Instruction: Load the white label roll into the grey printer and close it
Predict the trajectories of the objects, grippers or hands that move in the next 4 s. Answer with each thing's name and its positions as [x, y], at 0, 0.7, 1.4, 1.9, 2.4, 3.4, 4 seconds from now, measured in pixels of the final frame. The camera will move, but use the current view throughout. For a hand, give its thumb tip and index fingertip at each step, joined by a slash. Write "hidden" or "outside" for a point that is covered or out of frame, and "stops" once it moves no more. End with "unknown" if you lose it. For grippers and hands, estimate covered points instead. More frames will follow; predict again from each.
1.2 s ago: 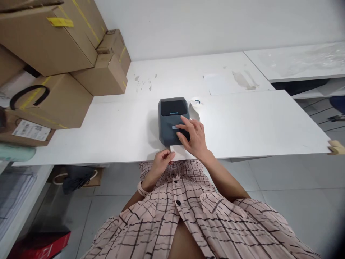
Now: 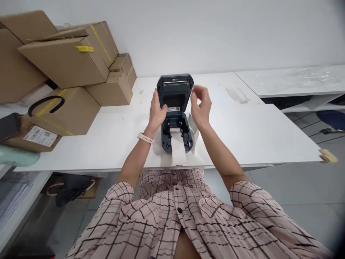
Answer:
wide white label roll: [195, 114] [195, 114] [195, 114] [195, 114] [197, 113] [173, 127] [175, 126]
small narrow paper roll with black core: [175, 130] [174, 130] [225, 137] [207, 127] stops
left hand: [168, 101]/[157, 85] [169, 131]/[163, 116] [166, 131]/[162, 117] [165, 131]/[161, 118] [166, 131]/[160, 118] [167, 129]/[159, 118] [167, 128]/[161, 118]
right hand: [189, 93]/[187, 84] [177, 132]/[172, 131] [225, 142]/[219, 136] [210, 127]/[206, 118] [196, 116]/[193, 107] [172, 132]/[168, 123] [171, 155]/[169, 143]

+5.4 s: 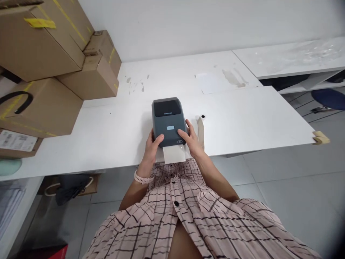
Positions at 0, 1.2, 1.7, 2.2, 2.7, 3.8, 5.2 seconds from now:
grey label printer with hinged lid: [169, 122] [168, 122] [169, 124] [169, 123] [169, 121] [165, 98] [165, 98]
wide white label roll: hidden hidden hidden hidden hidden [164, 119] [188, 106]
left hand: [163, 134]/[159, 125] [163, 151]/[163, 159] [159, 139]/[151, 128] [150, 143]/[151, 130] [145, 139]/[147, 124] [159, 124]/[159, 119] [158, 126]/[161, 118]
right hand: [179, 129]/[186, 119] [173, 136]/[170, 120] [180, 142]/[185, 125] [186, 141]/[187, 126] [191, 136]/[188, 121] [166, 125]/[156, 107] [198, 108]/[196, 95]

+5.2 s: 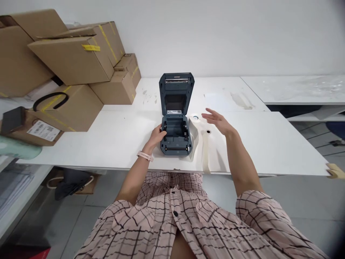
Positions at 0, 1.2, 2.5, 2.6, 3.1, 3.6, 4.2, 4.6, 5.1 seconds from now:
grey label printer with hinged lid: [176, 111] [176, 111] [175, 111] [175, 113] [176, 132] [177, 133] [176, 132] [176, 132] [178, 122]
small narrow paper roll with black core: [208, 133] [173, 135] stops
left hand: [165, 134]/[169, 127] [168, 132]/[166, 125] [162, 139]/[163, 135] [156, 137]/[158, 133] [171, 135]/[166, 127] [170, 142]/[162, 133] [179, 163]/[174, 171] [159, 150]/[159, 146] [155, 131]/[156, 120]
right hand: [205, 123]/[204, 111] [175, 139]/[169, 138] [200, 66]/[186, 70] [199, 73]/[183, 77] [183, 136]/[193, 122] [184, 137]/[192, 126] [184, 139]/[191, 123] [176, 146]/[173, 130] [195, 130]/[197, 115]

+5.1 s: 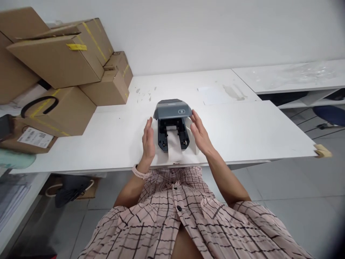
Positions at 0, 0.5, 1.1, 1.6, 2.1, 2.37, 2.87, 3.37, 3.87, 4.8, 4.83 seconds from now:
grey label printer with hinged lid: [173, 117] [170, 106] stops
wide white label roll: [190, 113] [190, 113] [190, 113] [190, 113] [190, 113] [190, 113] [191, 113] [172, 123] stops
small narrow paper roll with black core: [171, 128] [171, 128] [171, 128] [229, 130] [213, 129] stops
left hand: [151, 127]/[151, 117] [167, 126]/[160, 114] [164, 130]/[162, 118] [162, 129]/[158, 117] stops
right hand: [190, 123]/[191, 108] [183, 88]/[188, 73] [172, 129]/[166, 130] [226, 135]/[218, 127] [214, 135]/[210, 128] [212, 122]/[207, 112] [192, 117]/[186, 108] [169, 131]/[165, 121] [167, 132]/[164, 122] [177, 138]/[172, 134] [180, 131]/[176, 129]

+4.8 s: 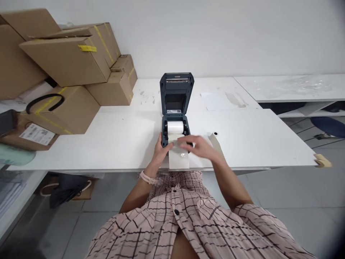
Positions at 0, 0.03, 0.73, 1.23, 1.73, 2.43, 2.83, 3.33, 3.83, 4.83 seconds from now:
grey label printer with hinged lid: [176, 110] [176, 110] [177, 127] [177, 130] [177, 130] [177, 130] [177, 130] [177, 130] [176, 110] [176, 110]
wide white label roll: [175, 127] [175, 127] [175, 127] [175, 127] [175, 127] [175, 127] [175, 127] [175, 127] [175, 127] [200, 113]
left hand: [173, 139]/[163, 129] [174, 141]/[163, 130] [155, 134]/[154, 128] [170, 139]/[166, 129] [169, 154]/[166, 153] [159, 151]/[159, 155] [165, 140]/[161, 131] [159, 138]/[160, 128] [167, 125]/[162, 113] [164, 132]/[167, 125]
right hand: [181, 141]/[176, 137] [185, 134]/[180, 132] [190, 124]/[183, 117] [185, 135]/[190, 127] [186, 135]/[190, 126] [178, 141]/[174, 126] [193, 140]/[194, 129] [195, 139]/[192, 129] [188, 87]/[192, 77] [199, 125]/[189, 97]

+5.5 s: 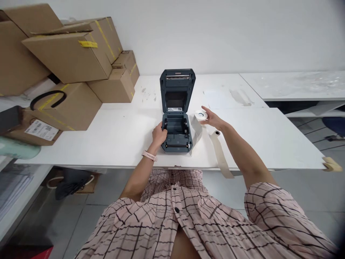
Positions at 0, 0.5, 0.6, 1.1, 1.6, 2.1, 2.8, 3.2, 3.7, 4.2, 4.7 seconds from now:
grey label printer with hinged lid: [176, 109] [176, 109] [176, 109] [176, 109] [176, 109] [176, 109] [178, 121] [177, 127] [177, 129] stops
small narrow paper roll with black core: [217, 134] [216, 134] [215, 134] [174, 127] [175, 130] [175, 130] hidden hidden hidden hidden hidden
left hand: [165, 131]/[167, 123] [165, 131]/[168, 123] [165, 131]/[168, 123] [166, 131]/[168, 123] [170, 128]/[169, 121] [176, 137]/[164, 126] [171, 143]/[160, 130] [156, 144]/[149, 130] [169, 137]/[167, 130] [169, 151]/[165, 151] [173, 157]/[170, 165]

